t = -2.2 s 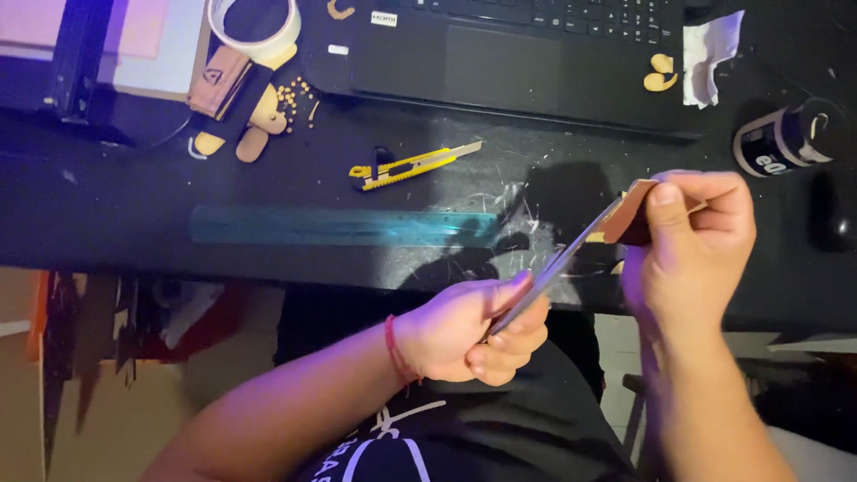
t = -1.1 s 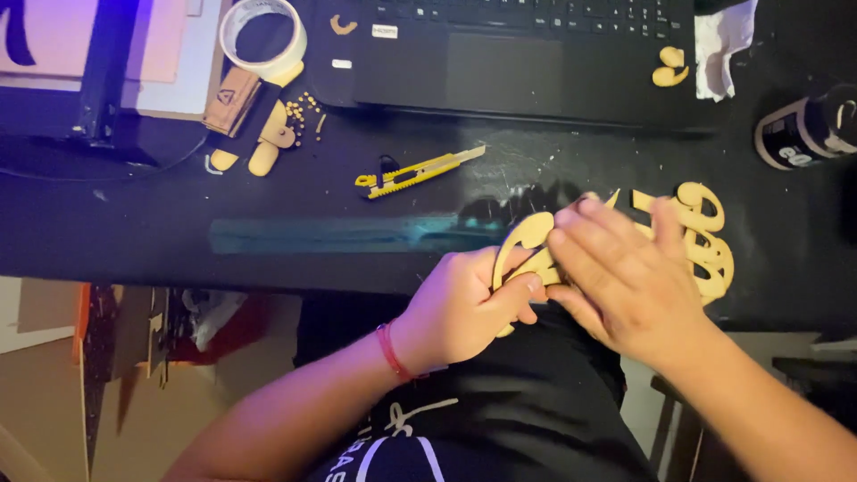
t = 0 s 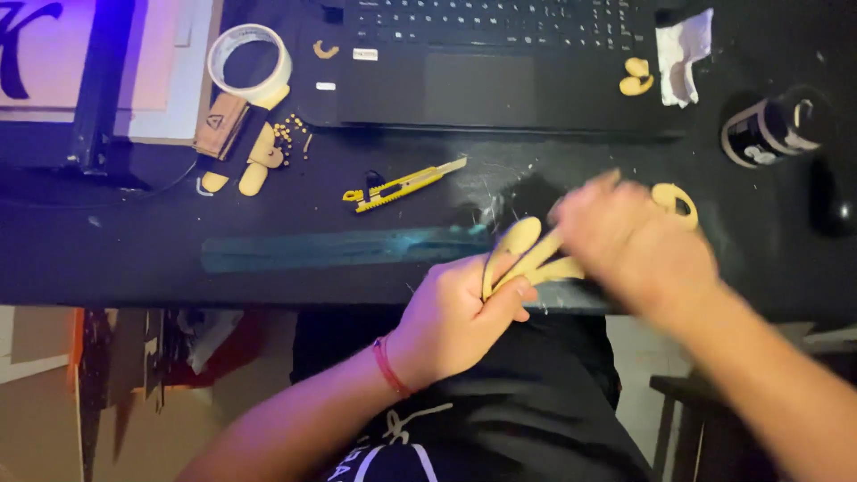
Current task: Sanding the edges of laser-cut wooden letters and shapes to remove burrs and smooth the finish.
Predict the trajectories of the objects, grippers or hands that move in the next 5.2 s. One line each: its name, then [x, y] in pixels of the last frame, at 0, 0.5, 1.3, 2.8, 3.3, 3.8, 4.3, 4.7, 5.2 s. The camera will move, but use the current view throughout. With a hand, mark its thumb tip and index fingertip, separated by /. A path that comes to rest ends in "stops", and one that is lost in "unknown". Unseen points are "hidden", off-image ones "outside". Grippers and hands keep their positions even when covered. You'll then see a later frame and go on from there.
wooden script letter K: [530, 265] [551, 277] [546, 285] [553, 273] [555, 296] [568, 315] [556, 292] [513, 297] [514, 241]
folded brown sandpaper: [603, 185] [644, 191] [715, 216] [687, 186] [651, 230] [728, 209] [632, 247] [586, 249] [584, 250]
left hand: [519, 285]/[530, 301] [525, 287]/[536, 324] [527, 299]/[536, 327] [525, 293]/[536, 273] [521, 298]/[525, 336] [538, 316]/[534, 344] [512, 274]/[563, 336] [492, 281]/[497, 313] [484, 305]/[496, 261]
right hand: [585, 209]/[590, 189] [647, 236]/[647, 215] [729, 237]/[748, 207] [658, 226]/[648, 226] [667, 259]/[663, 249] [701, 282]/[726, 254] [656, 253]/[641, 262] [610, 266]/[593, 259] [578, 240]/[576, 221]

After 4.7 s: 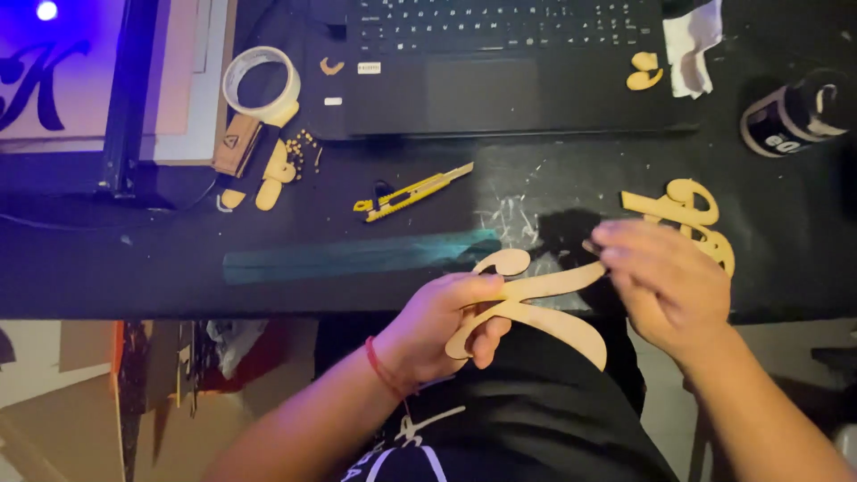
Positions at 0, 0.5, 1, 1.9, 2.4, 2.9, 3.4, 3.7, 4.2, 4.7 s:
wooden script letter K: [522, 300] [520, 244] [504, 235] [508, 238] [514, 243] [510, 246] [509, 253] [507, 253] [507, 251] [493, 254]
folded brown sandpaper: [593, 249] [594, 249] [585, 223] [530, 242] [526, 245] [559, 239] [556, 266] [532, 265] [540, 269] [552, 259]
left hand: [500, 284]/[506, 315] [491, 309]/[503, 264] [500, 257]/[488, 236] [506, 250]/[497, 241] [510, 251]/[506, 244] [503, 258]/[501, 240] [500, 267]/[494, 252] [498, 261]/[492, 258] [500, 260]/[506, 233] [491, 269]/[487, 259]
right hand: [619, 265]/[601, 259] [587, 239]/[584, 221] [582, 220]/[563, 203] [541, 243]/[525, 241] [548, 251]/[519, 253] [576, 246]/[564, 242] [547, 267]/[540, 254] [533, 264]/[520, 252] [534, 261]/[522, 252] [548, 265]/[529, 244]

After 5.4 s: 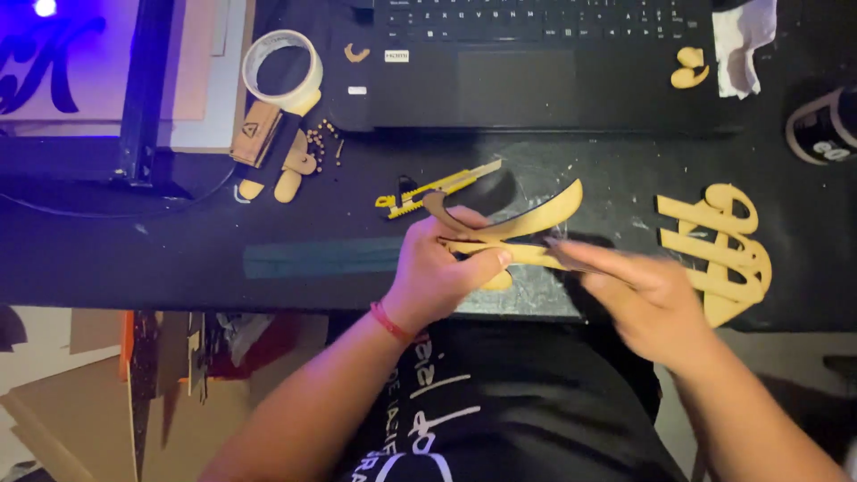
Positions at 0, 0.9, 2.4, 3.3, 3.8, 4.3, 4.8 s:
wooden script letter K: [498, 238] [480, 223] [474, 230] [476, 229] [494, 235] [515, 247] [532, 278]
folded brown sandpaper: [569, 254] [625, 248] [559, 250] [574, 237] [554, 258] [603, 268] [592, 291]
left hand: [506, 255]/[493, 237] [485, 238]/[469, 219] [485, 244]/[463, 229] [481, 238]/[455, 226] [502, 254]/[491, 244] [512, 266]/[502, 251] [536, 290]/[530, 283]
right hand: [587, 277]/[563, 247] [645, 261]/[638, 227] [557, 260]/[552, 226] [594, 256]/[563, 213] [569, 276]/[539, 244] [629, 278]/[596, 262] [610, 291]/[561, 283]

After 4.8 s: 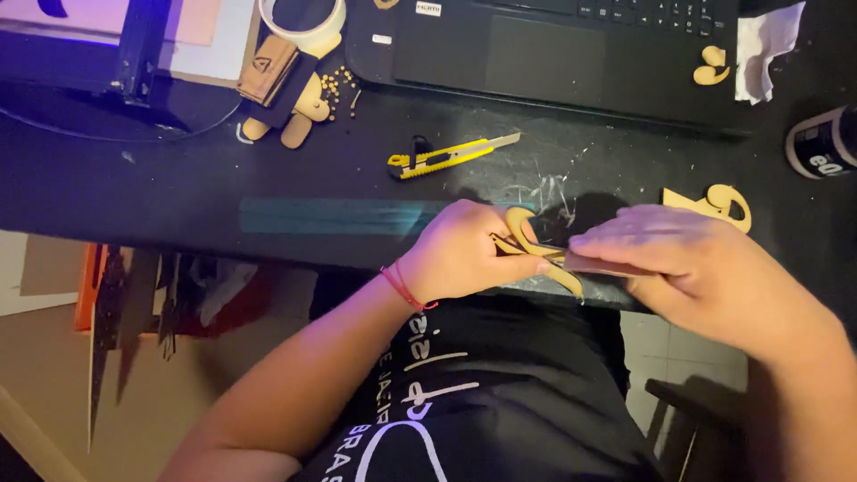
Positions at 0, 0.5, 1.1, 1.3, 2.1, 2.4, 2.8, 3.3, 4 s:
wooden script letter K: [538, 252] [547, 257] [551, 235] [559, 250] [578, 200] [579, 208] [579, 200] [597, 207] [609, 234]
folded brown sandpaper: [603, 265] [663, 265] [622, 256] [640, 262] [590, 280] [575, 285] [569, 294] [586, 305] [605, 335]
left hand: [541, 263]/[536, 257] [540, 268]/[520, 269] [524, 210]/[520, 146] [499, 231]/[548, 236] [559, 222]/[552, 227] [559, 230]/[552, 237] [557, 219]/[551, 225] [568, 229]/[553, 247] [572, 256]/[559, 261]
right hand: [621, 267]/[572, 256] [718, 268]/[667, 249] [631, 251]/[619, 238] [647, 258]/[625, 239] [592, 284]/[582, 248] [591, 289]/[583, 254] [567, 294]/[572, 257] [574, 303]/[584, 275] [578, 328]/[596, 297]

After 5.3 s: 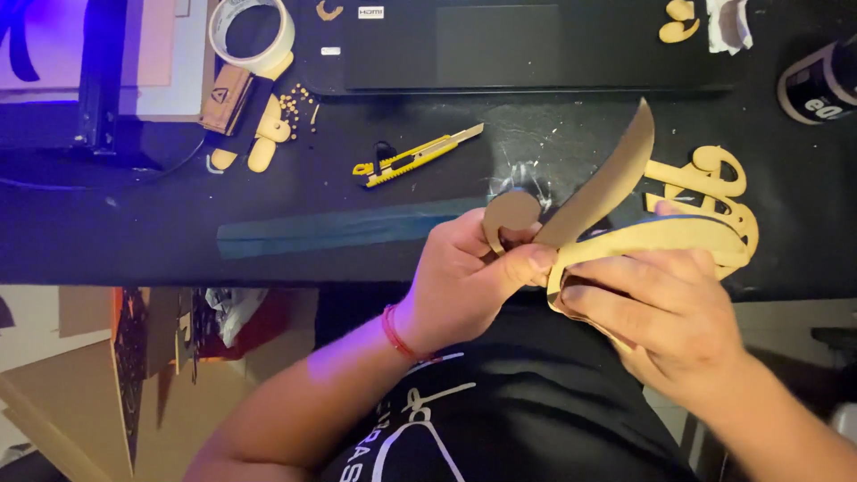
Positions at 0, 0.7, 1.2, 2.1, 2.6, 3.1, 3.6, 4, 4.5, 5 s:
wooden script letter K: [583, 230] [564, 208] [556, 205] [549, 186] [554, 203] [548, 212] [541, 202] [541, 211] [549, 221] [549, 219]
folded brown sandpaper: [583, 315] [601, 272] [590, 257] [545, 255] [547, 279] [541, 287] [513, 268] [529, 283] [529, 318] [530, 313]
left hand: [545, 256]/[534, 257] [535, 235]/[528, 242] [533, 229]/[529, 238] [521, 199]/[520, 220] [528, 210]/[519, 230] [524, 215]/[512, 232] [510, 206]/[501, 225] [509, 215]/[501, 232] [520, 224]/[509, 240] [517, 222]/[513, 237]
right hand: [569, 302]/[567, 295] [596, 272]/[634, 224] [602, 266]/[608, 267] [544, 250]/[531, 237] [543, 284]/[528, 280] [532, 282]/[515, 283] [520, 278]/[507, 263] [547, 284]/[529, 278] [523, 312]/[508, 293] [531, 308]/[510, 294]

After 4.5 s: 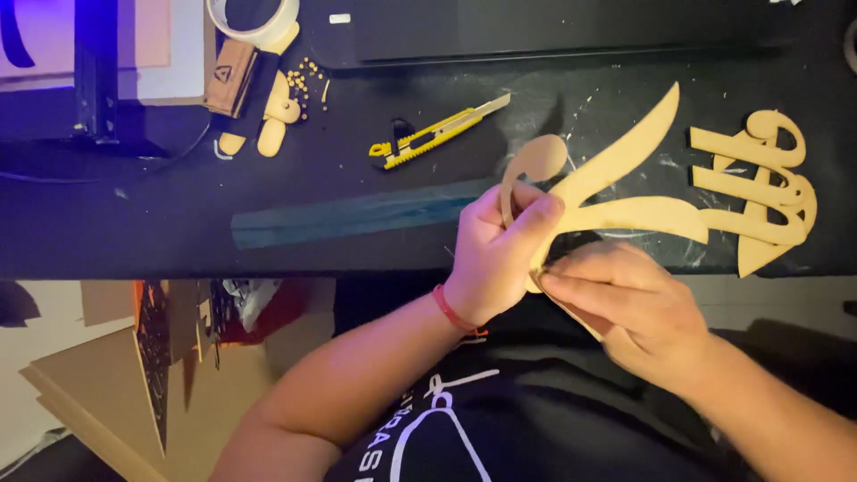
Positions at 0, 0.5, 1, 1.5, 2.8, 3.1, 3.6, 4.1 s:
wooden script letter K: [589, 201] [591, 198] [611, 201] [630, 216] [592, 188] [567, 264] [564, 221] [571, 194]
folded brown sandpaper: [569, 308] [572, 302] [581, 324] [612, 332] [681, 244] [691, 227] [766, 223] [699, 240]
left hand: [556, 204]/[544, 223] [554, 202]/[549, 220] [583, 203]/[564, 226] [584, 232]/[568, 251] [566, 217]/[576, 245] [612, 274]/[611, 259] [585, 246]/[553, 285] [561, 206]/[619, 199]
right hand: [561, 301]/[546, 281] [571, 297]/[548, 282] [571, 311]/[559, 294] [587, 317]/[579, 301] [685, 266]/[678, 213] [690, 238]/[704, 214] [758, 236]/[754, 220] [697, 243]/[684, 201]

